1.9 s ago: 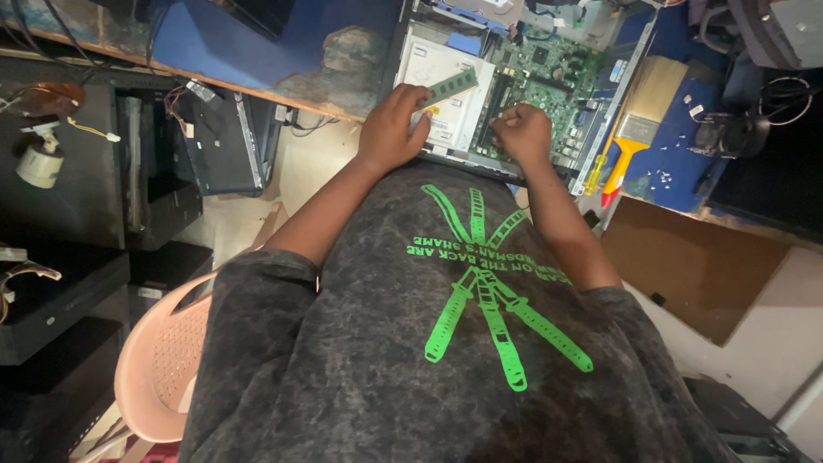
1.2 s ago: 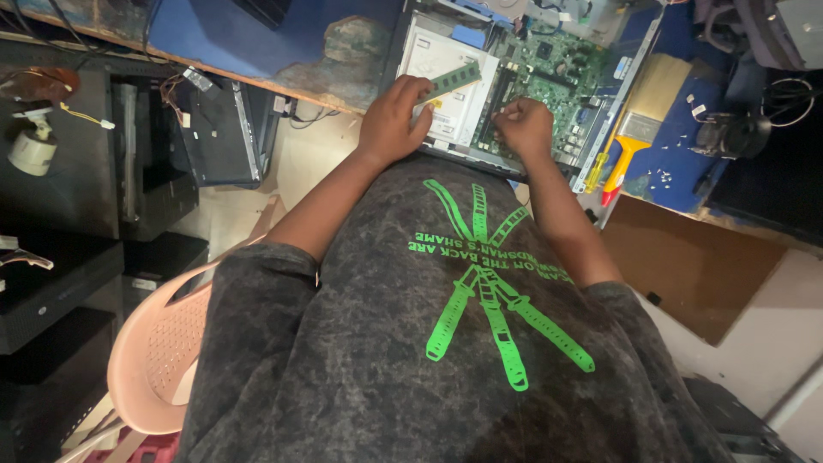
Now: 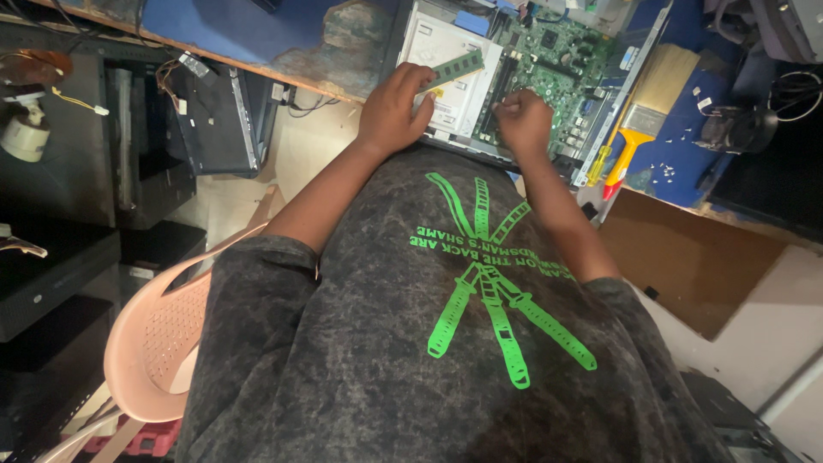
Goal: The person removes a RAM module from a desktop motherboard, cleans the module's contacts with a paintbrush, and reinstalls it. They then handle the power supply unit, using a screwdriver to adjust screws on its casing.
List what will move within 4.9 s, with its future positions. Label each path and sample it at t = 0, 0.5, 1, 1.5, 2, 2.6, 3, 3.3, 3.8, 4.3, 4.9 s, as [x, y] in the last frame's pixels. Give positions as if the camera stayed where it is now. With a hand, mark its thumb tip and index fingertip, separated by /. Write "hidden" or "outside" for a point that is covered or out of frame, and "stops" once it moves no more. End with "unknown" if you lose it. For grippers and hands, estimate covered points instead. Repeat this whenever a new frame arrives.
green RAM module: [454, 69] [453, 69] [453, 69] [450, 70] [448, 69] [444, 65] [453, 70] [493, 105] [528, 97] [505, 91] [506, 91]
left hand: [430, 96]/[430, 77] [430, 96]/[430, 77] [429, 98]/[428, 78] [428, 99]/[428, 77] [427, 95]/[426, 77] [427, 89]/[423, 62] [438, 87]/[435, 82] [474, 128]/[472, 120] [409, 74]/[404, 56] stops
right hand: [497, 107]/[507, 104] [491, 112]/[513, 67] [492, 134]/[512, 67] [495, 135]/[513, 69] [506, 129]/[510, 78] [500, 110]/[507, 95] [501, 117]/[502, 109] [504, 108]/[495, 118] [534, 94]/[533, 105] [504, 89]/[514, 92] [505, 90]/[512, 94]

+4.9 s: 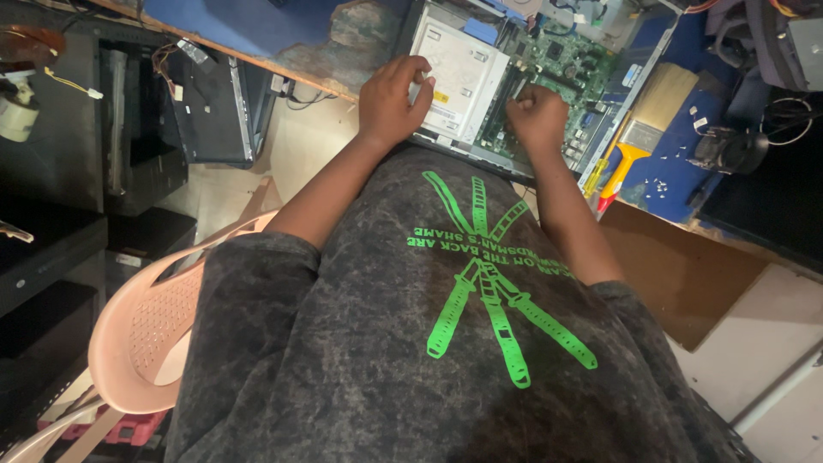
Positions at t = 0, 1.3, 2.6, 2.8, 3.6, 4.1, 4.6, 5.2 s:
left hand: [429, 81]/[425, 70] [427, 78]/[423, 68] [426, 77]/[422, 66] [427, 79]/[423, 68] [430, 82]/[426, 73] [441, 97]/[442, 89] [505, 170]/[503, 155] [470, 151]/[457, 165]
right hand: [513, 102]/[519, 107] [510, 102]/[516, 102] [496, 106]/[510, 84] [488, 122]/[516, 69] [487, 139]/[529, 70] [535, 144]/[546, 150] [542, 68]/[559, 70] [528, 65]/[554, 67]

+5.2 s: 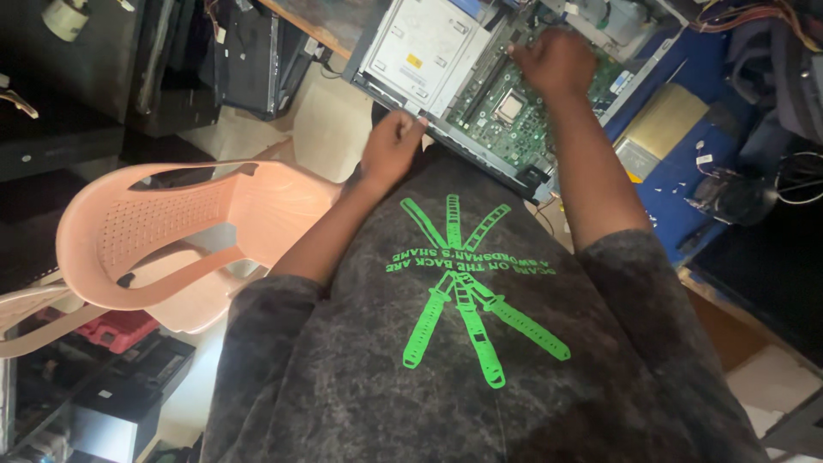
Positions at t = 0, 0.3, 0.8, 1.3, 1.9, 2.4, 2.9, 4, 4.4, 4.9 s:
left hand: [422, 122]/[409, 136] [412, 110]/[400, 107] [409, 115]/[399, 110] [386, 109]/[386, 106] [378, 94]/[382, 97] [379, 90]/[383, 94] [378, 90]/[383, 92] [378, 89]/[384, 93] [377, 91]/[385, 96] [373, 93]/[387, 99]
right hand: [510, 53]/[538, 60] [509, 51]/[533, 55] [510, 45]/[532, 54] [482, 124]/[495, 127] [455, 138]/[480, 150] [451, 134]/[475, 149] [450, 136]/[477, 150] [450, 144]/[478, 155] [459, 122]/[478, 142] [455, 121]/[478, 132]

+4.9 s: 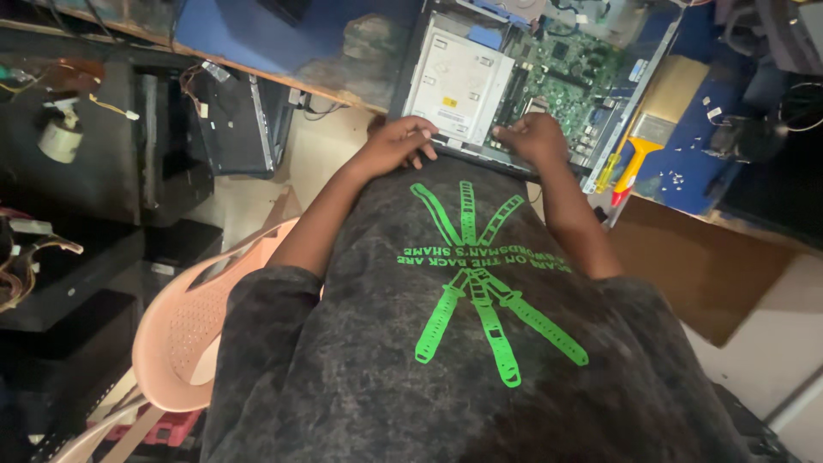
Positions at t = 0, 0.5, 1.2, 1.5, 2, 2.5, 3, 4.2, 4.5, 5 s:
left hand: [426, 133]/[435, 133] [425, 147]/[428, 147] [416, 137]/[426, 140] [416, 133]/[426, 139] [414, 132]/[425, 137] [415, 131]/[425, 137] [416, 131]/[425, 135] [491, 148]/[507, 71] [491, 140]/[506, 70] [504, 141]/[504, 83]
right hand: [496, 134]/[516, 138] [494, 137]/[528, 114] [499, 139]/[526, 76] [504, 141]/[523, 89] [508, 145]/[529, 78] [505, 146]/[524, 78] [520, 120]/[531, 82] [520, 68]/[538, 68] [517, 71]/[536, 71] [513, 68]/[533, 69]

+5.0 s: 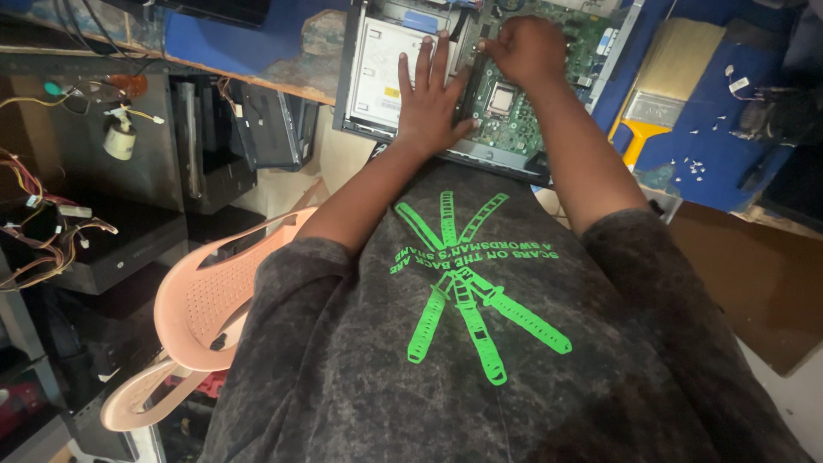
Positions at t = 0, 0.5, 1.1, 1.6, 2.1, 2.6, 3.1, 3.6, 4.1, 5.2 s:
left hand: [472, 128]/[465, 64] [463, 123]/[473, 71] [460, 126]/[474, 71] [462, 131]/[469, 95] [458, 134]/[469, 97] [401, 87]/[396, 57] [371, 61]/[335, 38] [376, 66]/[342, 38] [377, 68]/[344, 36] [379, 64]/[350, 36]
right hand: [481, 47]/[505, 47] [480, 47]/[503, 48] [480, 48]/[505, 47] [481, 42]/[503, 40] [486, 40]/[509, 41] [477, 127]/[490, 126] [484, 132]/[507, 135] [477, 134]/[503, 139] [469, 138]/[500, 139] [484, 115]/[506, 124]

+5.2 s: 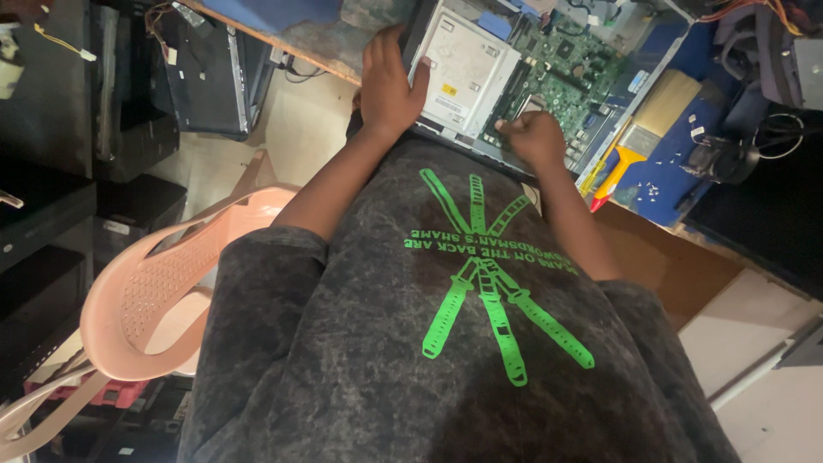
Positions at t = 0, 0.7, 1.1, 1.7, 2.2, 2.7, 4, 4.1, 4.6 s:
open desktop computer case: [538, 66] [538, 66] [538, 66] [538, 66] [538, 66] [538, 66] [538, 66] [538, 66] [535, 83]
right hand: [497, 126]/[513, 138] [523, 68]/[538, 89] [520, 62]/[543, 83] [536, 51]/[545, 68] [530, 68]/[528, 61] [512, 95]/[523, 71] [502, 117]/[532, 63] [513, 105]/[526, 62] [585, 105]/[588, 104]

